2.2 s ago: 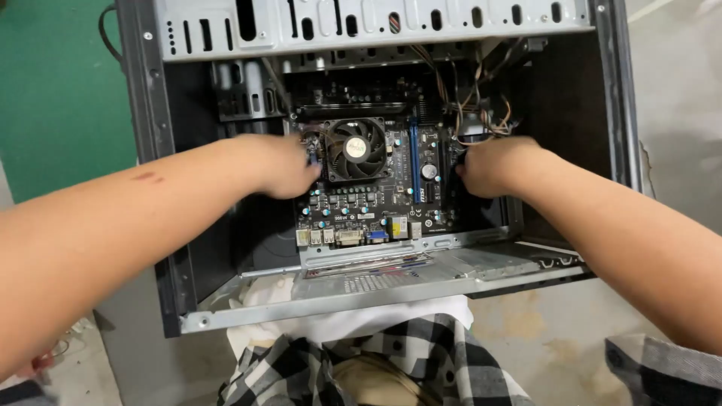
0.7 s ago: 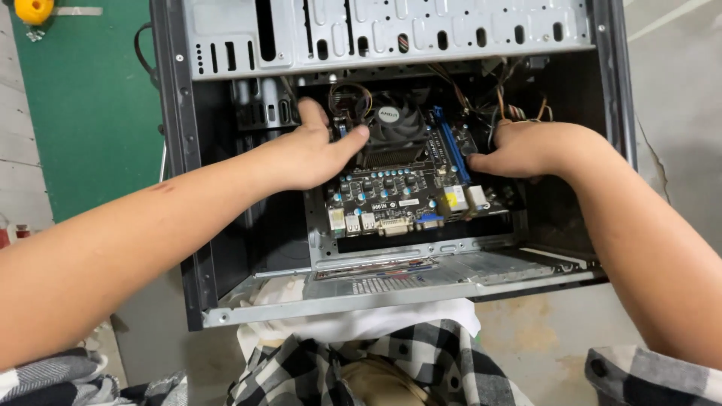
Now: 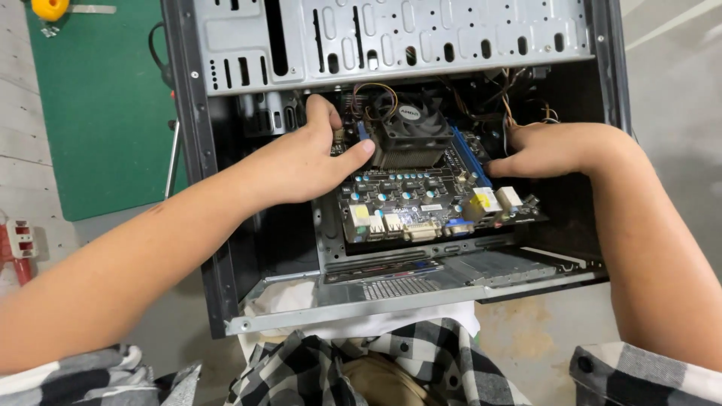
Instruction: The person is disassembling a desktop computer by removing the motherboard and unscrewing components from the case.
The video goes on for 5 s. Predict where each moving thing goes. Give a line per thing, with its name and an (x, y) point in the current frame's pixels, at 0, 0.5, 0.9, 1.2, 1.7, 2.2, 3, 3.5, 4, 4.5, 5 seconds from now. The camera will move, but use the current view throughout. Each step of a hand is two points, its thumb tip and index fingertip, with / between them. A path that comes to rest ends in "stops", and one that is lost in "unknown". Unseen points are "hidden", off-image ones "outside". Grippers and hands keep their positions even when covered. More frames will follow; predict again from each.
motherboard with CPU fan: (420, 169) (437, 150) (452, 144) (461, 188) (377, 224) (268, 246) outside (47, 283) (24, 206) (85, 146) (107, 132)
left hand: (371, 145)/(334, 134) (358, 107)/(345, 123) (339, 115)/(325, 139) (345, 175)/(326, 200) (259, 223)/(260, 223) (115, 301)/(95, 271) outside outside unknown
right hand: (486, 168)/(506, 132) (513, 183)/(528, 196) (545, 175)/(572, 178) (600, 196)/(571, 124) (512, 268)/(540, 187) (468, 304)/(485, 185) outside/(131, 362) (104, 303)/(120, 263) (87, 219)/(100, 196) (161, 162)/(169, 143) (93, 284)/(79, 238)

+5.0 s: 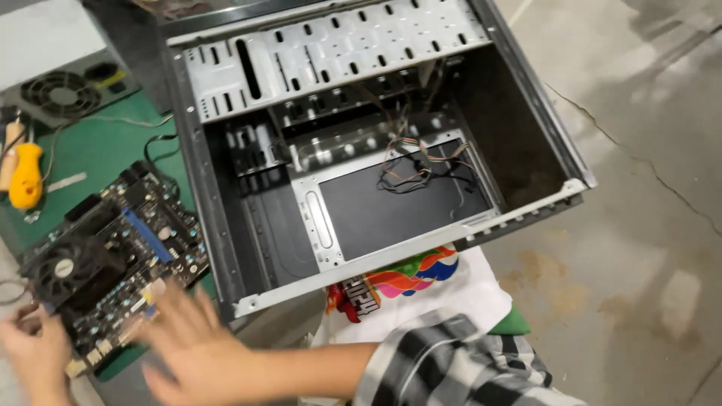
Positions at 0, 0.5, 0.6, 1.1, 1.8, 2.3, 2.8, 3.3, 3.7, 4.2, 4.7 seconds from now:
motherboard with CPU fan: (113, 265) (96, 270) stops
blue-handled paintbrush: (193, 246) (193, 246) (193, 246) (193, 246) (193, 246) (203, 228) (209, 216) (188, 207) outside outside (28, 153)
left hand: (47, 304)/(35, 310) (52, 359)/(9, 346) (73, 380)/(17, 366) (237, 314)/(210, 285) (233, 273)/(220, 278) (184, 245)/(165, 230) (198, 250)/(208, 247) (218, 242)/(206, 248) outside (9, 166)/outside (150, 159)/(139, 165)
right hand: (151, 373)/(128, 335) outside outside (353, 292)/(347, 257) (404, 273)/(394, 258) (445, 127)/(409, 107) (402, 82)/(387, 70) (410, 57)/(402, 51) (411, 77)/(405, 71) (416, 100)/(405, 94) (399, 108)/(388, 99)

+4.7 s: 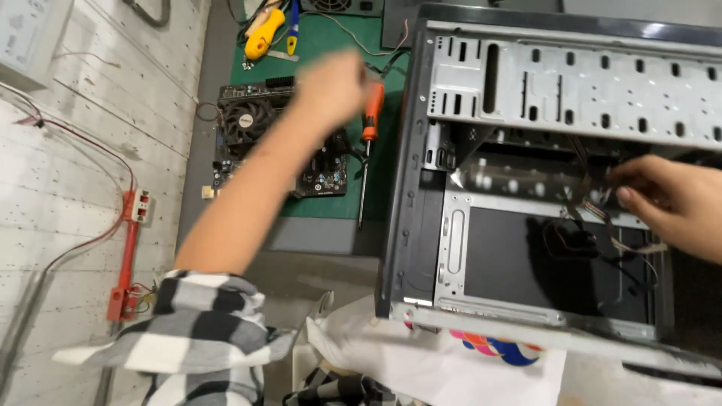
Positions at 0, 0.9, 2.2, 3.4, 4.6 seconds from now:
orange-handled screwdriver: (370, 126) outside outside outside outside
left hand: (370, 88)/(358, 86) (714, 38)/outside outside outside/(713, 149) outside/(720, 146)
right hand: (622, 194)/(615, 177) outside outside unknown

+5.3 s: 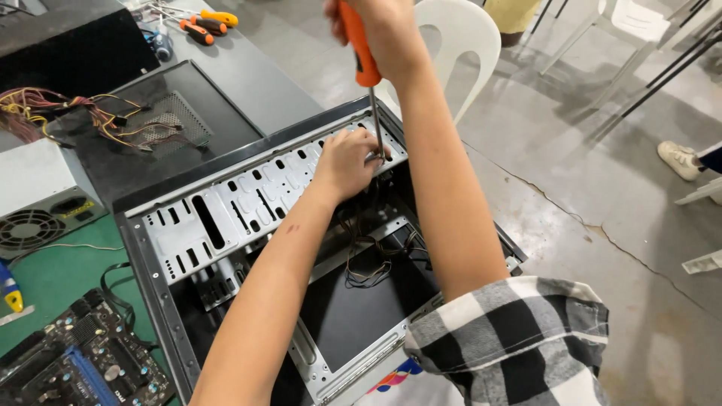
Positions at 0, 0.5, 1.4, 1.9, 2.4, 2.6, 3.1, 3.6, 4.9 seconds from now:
orange-handled screwdriver: (365, 68) (411, 52) hidden hidden hidden (425, 67) (410, 64) (395, 55) (404, 66)
left hand: (376, 160)/(388, 156) (387, 153)/(400, 146) (390, 155)/(393, 158) (393, 156)/(394, 153) (394, 156)/(395, 150) (395, 159)/(397, 156) (394, 160)/(396, 155) (391, 158)/(393, 153) (387, 166)/(389, 163)
right hand: outside/(342, 10) outside/(368, 13) unknown

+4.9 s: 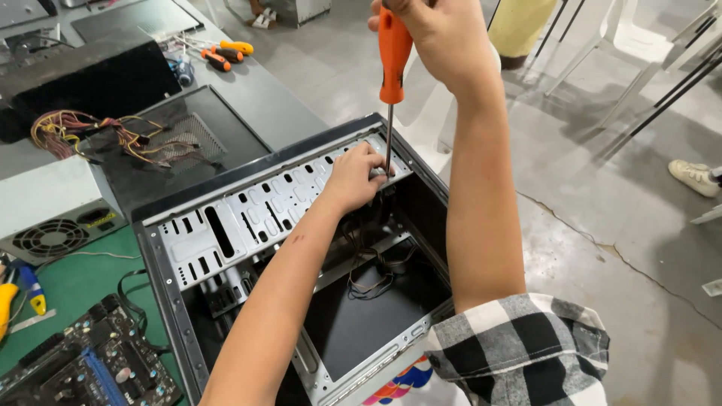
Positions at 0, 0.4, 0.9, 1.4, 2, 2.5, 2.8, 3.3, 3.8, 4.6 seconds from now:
orange-handled screwdriver: (391, 85) (401, 86) (415, 81) (399, 85) (401, 89) (406, 88) (403, 90) (411, 92) (411, 86) (402, 79)
left hand: (385, 178)/(387, 175) (386, 178)/(386, 177) (381, 177)/(385, 176) (384, 178)/(385, 177) (385, 179)/(385, 176) (385, 178)/(388, 175) (386, 180)/(385, 177) (386, 182)/(384, 180) (372, 175)/(387, 177) (384, 172)/(399, 166)
right hand: outside/(391, 4) (372, 6)/(420, 17) outside/(427, 11) outside outside/(387, 8) (422, 9)/(413, 29) outside/(400, 9) (439, 2)/(403, 8) outside/(410, 5) (384, 15)/(410, 34)

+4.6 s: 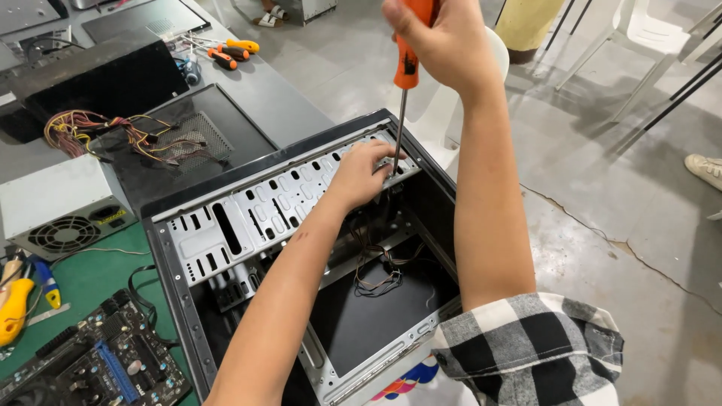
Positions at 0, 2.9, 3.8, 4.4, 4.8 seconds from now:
orange-handled screwdriver: (407, 70) hidden (405, 126) (396, 124) (397, 126)
left hand: (390, 165)/(405, 159) (24, 350)/(18, 340) unknown

